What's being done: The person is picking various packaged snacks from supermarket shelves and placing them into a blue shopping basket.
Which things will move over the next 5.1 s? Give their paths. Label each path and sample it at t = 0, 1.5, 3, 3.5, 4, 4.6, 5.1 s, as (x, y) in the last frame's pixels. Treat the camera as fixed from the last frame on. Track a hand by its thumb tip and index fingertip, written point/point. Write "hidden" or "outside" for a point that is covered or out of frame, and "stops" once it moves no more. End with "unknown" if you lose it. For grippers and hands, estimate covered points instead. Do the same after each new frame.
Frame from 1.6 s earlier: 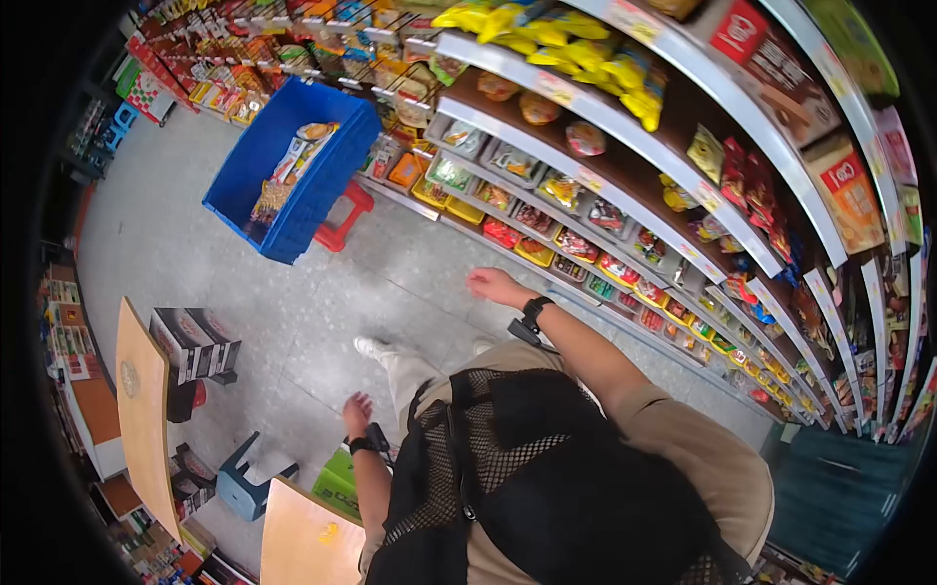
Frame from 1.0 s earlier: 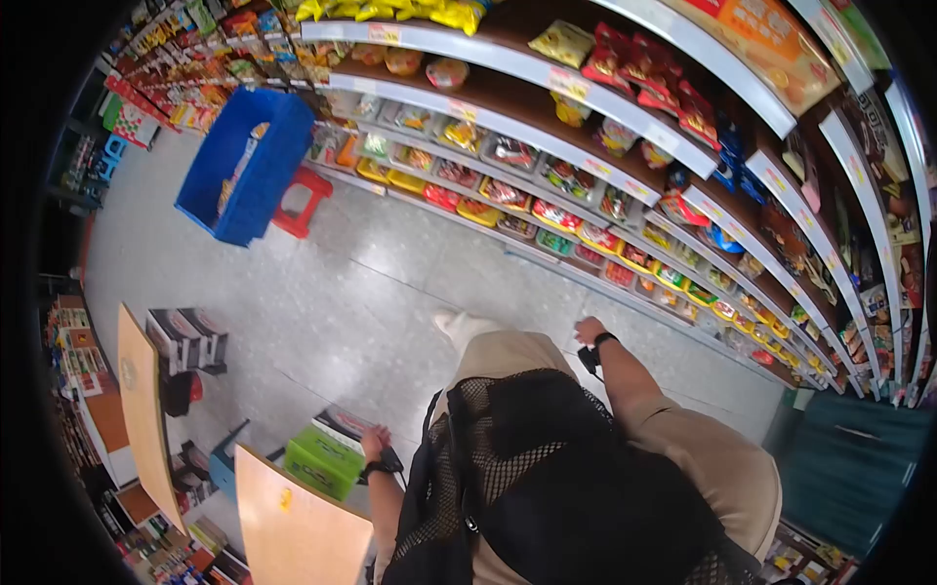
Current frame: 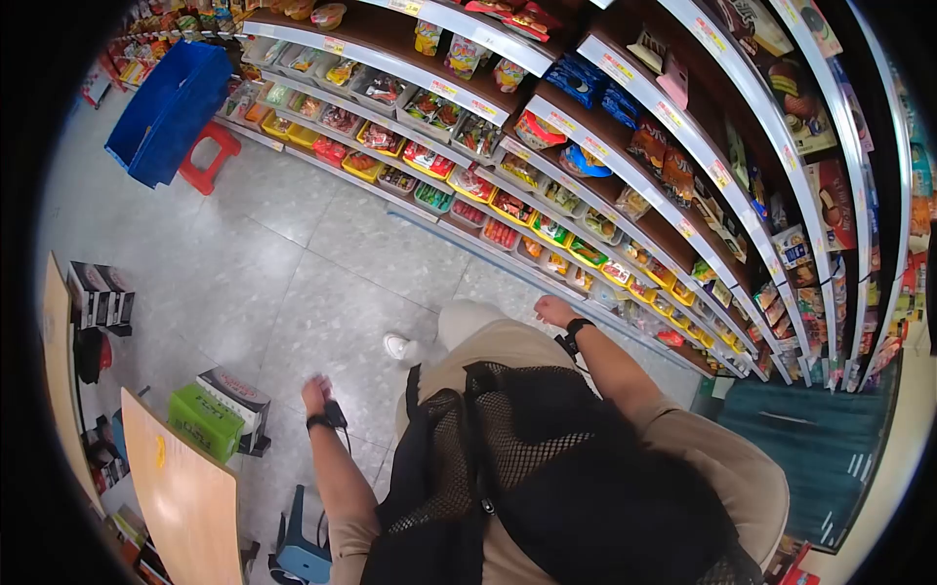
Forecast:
yellow and clear chicken leg snack pack: hidden (505, 183) (99, 256) (62, 265) (84, 213) (108, 133) hidden
left hand: (315, 375)/(321, 373) (504, 217)/(491, 209) (103, 272)/(104, 265) (64, 276)/(64, 273) (80, 220)/(86, 220) (96, 149)/(103, 146) (87, 183)/(90, 186)
right hand: (536, 306)/(535, 311) (521, 206)/(501, 203) (103, 263)/(108, 259) (63, 269)/(67, 267) (84, 215)/(88, 212) (104, 135)/(106, 137) (130, 146)/(135, 149)

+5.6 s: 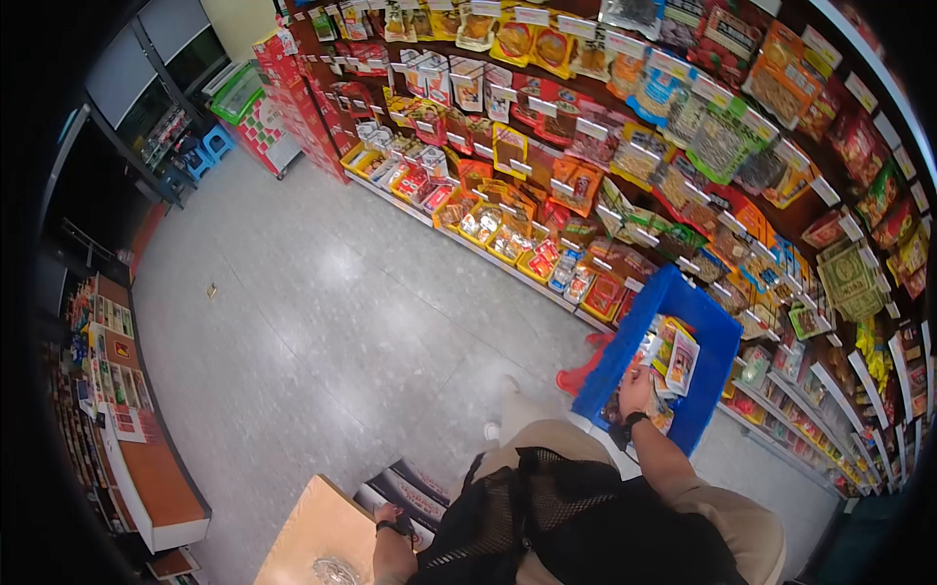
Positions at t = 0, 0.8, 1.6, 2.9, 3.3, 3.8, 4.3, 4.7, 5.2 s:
green raisin bag: hidden hidden (325, 23) (325, 23) (325, 23) (325, 23) (322, 24) (297, 34) (287, 59)
left hand: (396, 506)/(394, 504) (358, 319)/(364, 323) (335, 282)/(341, 283) (273, 138)/(275, 142) (295, 44)/(300, 42) (307, 27)/(314, 28) (299, 29)/(306, 26) (287, 43)/(287, 37) (272, 63)/(275, 64)
right hand: (630, 372)/(634, 369) (518, 268)/(519, 274) (464, 219)/(466, 222) (293, 90)/(293, 92) (304, 33)/(310, 30) (313, 31)/(327, 20) (311, 29)/(314, 29) (297, 31)/(299, 32) (294, 50)/(295, 52)

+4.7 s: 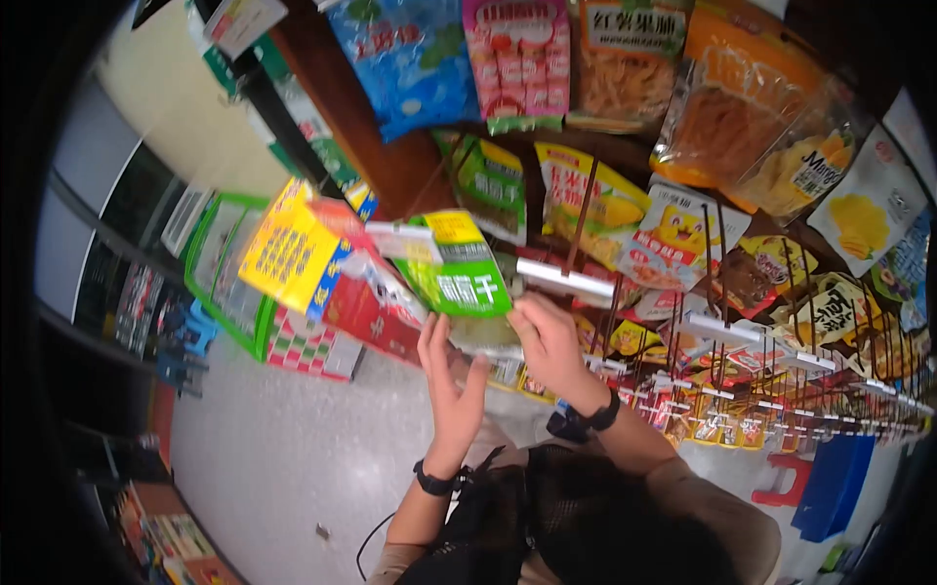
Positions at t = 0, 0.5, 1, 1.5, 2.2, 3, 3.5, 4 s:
green raisin bag: (461, 285) (522, 420) (608, 572) outside outside outside (815, 551) (832, 509)
left hand: (481, 362)/(447, 322) (513, 488)/(502, 466) outside outside unknown
right hand: (515, 317)/(517, 313) (605, 443)/(595, 439) outside outside outside unknown

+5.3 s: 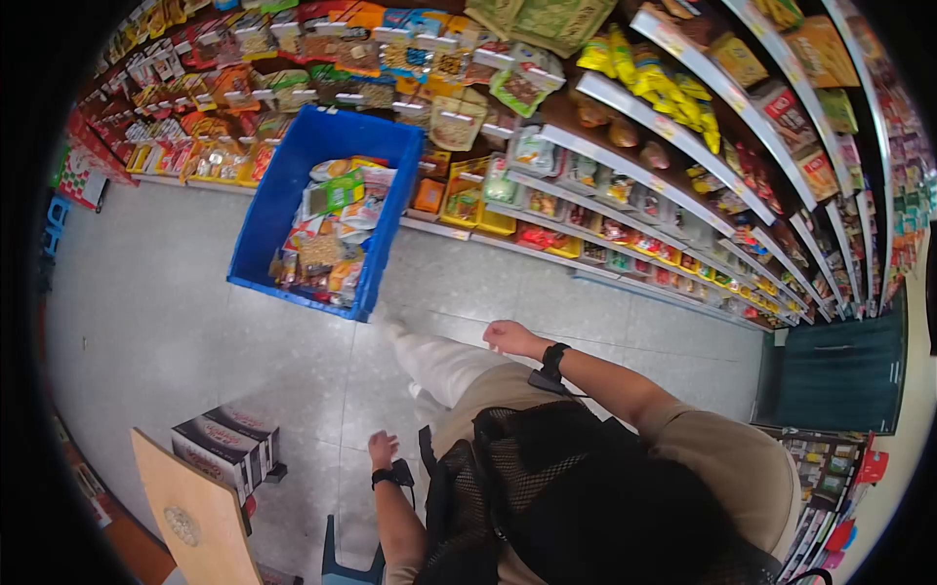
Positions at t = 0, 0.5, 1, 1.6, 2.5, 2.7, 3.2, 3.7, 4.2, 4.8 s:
small white and yellow snack packet: (619, 189) (619, 189) (617, 198) (616, 197) (427, 354) (408, 316) (350, 241) (351, 222) stops
left hand: (383, 433)/(385, 430) (424, 430)/(426, 429) (626, 197)/(622, 195) (624, 199)/(622, 203) (424, 383)/(425, 380) (399, 338)/(401, 339) (339, 254)/(343, 262) (355, 386)/(365, 388) (421, 427)/(427, 424) (487, 459)/(485, 460)
right hand: (487, 336)/(487, 341) (621, 270)/(620, 269) (627, 199)/(622, 195) (648, 206)/(642, 210) (448, 323)/(447, 325) (427, 281)/(430, 281) (361, 199)/(363, 198) (452, 190)/(455, 191) (541, 290)/(543, 294) (582, 262)/(577, 264)

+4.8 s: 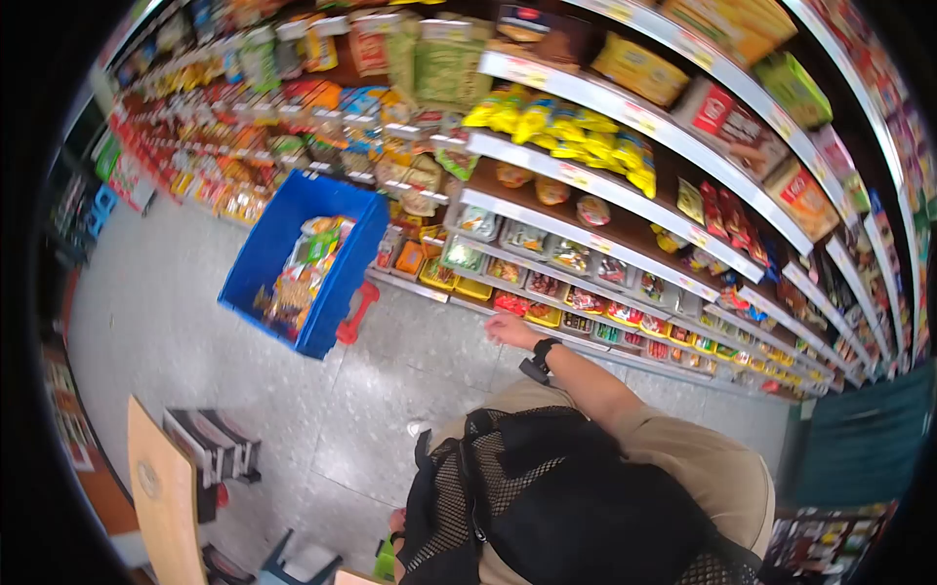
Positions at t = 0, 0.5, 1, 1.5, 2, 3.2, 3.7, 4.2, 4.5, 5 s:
long yellow snack bag with blue band: (640, 165) (640, 165) (648, 183) (569, 267) (397, 393) (294, 268) stops
left hand: (404, 505)/(405, 506) (543, 269)/(539, 269) (669, 190)/(667, 193) (560, 302)/(558, 304) (348, 426)/(346, 423) (236, 345)/(232, 346) (239, 401)/(245, 403) (205, 428)/(209, 429) (211, 443)/(217, 445) (145, 354)/(150, 356)
right hand: (492, 328)/(490, 329) (669, 245)/(669, 228) (693, 223)/(691, 203) (622, 262)/(609, 246) (406, 346)/(404, 351) (306, 251)/(308, 259) (274, 276)/(278, 281) (273, 339)/(276, 342) (232, 304)/(237, 307) (195, 272)/(198, 275)

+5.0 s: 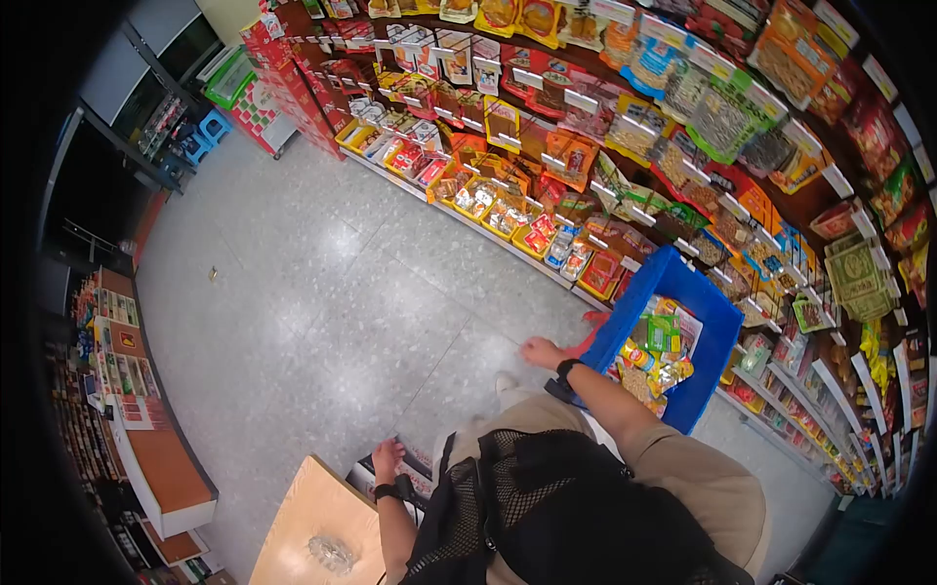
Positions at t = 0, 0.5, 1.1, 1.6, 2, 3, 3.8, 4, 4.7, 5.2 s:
white and red fish snack pouch: (454, 56) (454, 56) (454, 56) (454, 56) (454, 56) (425, 79) (384, 118) (381, 136) (395, 242) (450, 303)
left hand: (387, 441)/(395, 441) (377, 430)/(377, 431) (310, 281)/(319, 282) (314, 303)/(315, 308) (340, 150)/(343, 155) (383, 57)/(386, 57) (369, 79)/(376, 84) (364, 98)/(370, 103) (374, 220)/(381, 216) (444, 295)/(453, 292)
right hand: (524, 352)/(525, 353) (550, 343)/(557, 350) (412, 225)/(417, 230) (417, 120)/(417, 122) (427, 72)/(437, 69) (405, 51)/(404, 53) (381, 75)/(381, 80) (377, 95)/(374, 101) (399, 252)/(399, 252) (467, 334)/(470, 333)

